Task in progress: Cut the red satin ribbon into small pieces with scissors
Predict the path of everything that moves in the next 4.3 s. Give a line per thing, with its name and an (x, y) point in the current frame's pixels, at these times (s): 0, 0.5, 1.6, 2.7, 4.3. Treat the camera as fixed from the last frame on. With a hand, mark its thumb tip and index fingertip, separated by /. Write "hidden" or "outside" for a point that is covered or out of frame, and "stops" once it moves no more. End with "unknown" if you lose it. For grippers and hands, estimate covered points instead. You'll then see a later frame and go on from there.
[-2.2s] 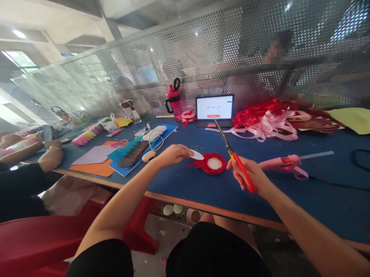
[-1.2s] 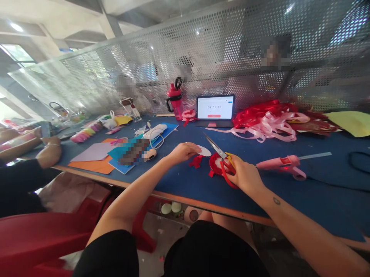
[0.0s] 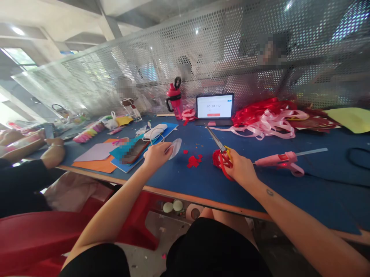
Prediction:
scissors with red and yellow handles: (223, 150) hidden (225, 148) (219, 155) (241, 147)
white round disc: (175, 148) (195, 147) (191, 134) (188, 134) (188, 134)
tangled pile of red ribbon: (261, 111) (261, 111) (261, 111) (261, 111) (231, 121)
left hand: (172, 147)/(174, 147) (191, 150)/(192, 152) (193, 134)/(194, 134) (198, 161)/(200, 154) (180, 74)/(179, 66)

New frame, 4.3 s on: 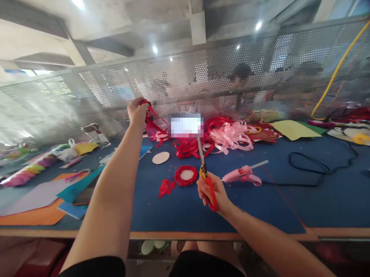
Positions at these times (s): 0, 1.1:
scissors with red and yellow handles: (204, 171) (189, 164)
red satin ribbon strip: (155, 117) (159, 213)
tangled pile of red ribbon: (199, 142) (185, 147)
left hand: (145, 104)/(144, 96) (141, 245)/(169, 219)
right hand: (196, 181)/(202, 186) (181, 176)/(181, 186)

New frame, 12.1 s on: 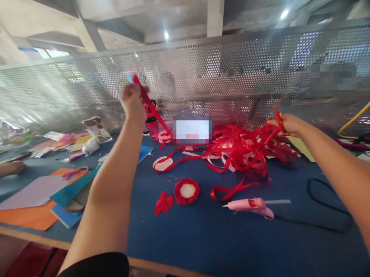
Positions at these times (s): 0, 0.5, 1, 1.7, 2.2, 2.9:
scissors with red and yellow handles: hidden hidden (213, 129) (126, 150) (130, 153) (108, 132)
red satin ribbon strip: (155, 114) (188, 147) (212, 167) (167, 177) (163, 178) (160, 167)
tangled pile of red ribbon: hidden hidden (254, 166) (246, 149) (245, 146) (244, 142)
left hand: (135, 86)/(136, 88) (194, 115)/(187, 121) (216, 121)/(215, 132) (130, 143)/(134, 153) (133, 148)/(136, 155) (99, 128)/(112, 121)

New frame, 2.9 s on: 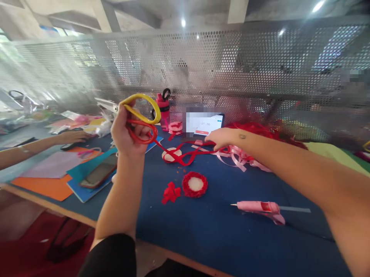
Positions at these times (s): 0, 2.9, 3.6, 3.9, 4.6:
scissors with red and yellow handles: (128, 114) hidden (181, 157) (189, 175) (216, 176)
red satin ribbon strip: (173, 156) hidden (165, 188) (163, 196) (192, 168)

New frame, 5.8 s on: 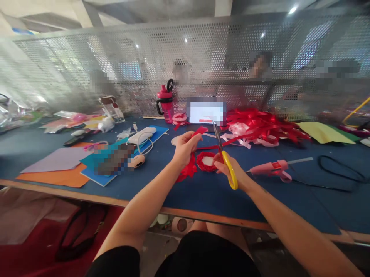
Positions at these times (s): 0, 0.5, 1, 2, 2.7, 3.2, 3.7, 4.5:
scissors with red and yellow handles: (223, 154) (217, 160) (216, 161) (215, 161) (215, 161) (212, 159) (210, 159) (208, 163)
red satin ribbon strip: (197, 142) (194, 150) (194, 152) (193, 153) (190, 154) (182, 157) (170, 176) (166, 182)
left hand: (201, 134)/(201, 141) (201, 141)/(199, 145) (200, 141)/(196, 146) (199, 141)/(195, 145) (194, 132)/(190, 138) (182, 124)/(186, 132) (190, 142)/(189, 139) (163, 139)/(159, 142)
right hand: (213, 163)/(215, 161) (212, 165)/(210, 173) (212, 166)/(212, 177) (211, 166)/(215, 181) (210, 168)/(216, 184) (211, 169)/(218, 165) (213, 167)/(221, 160) (207, 177)/(218, 164)

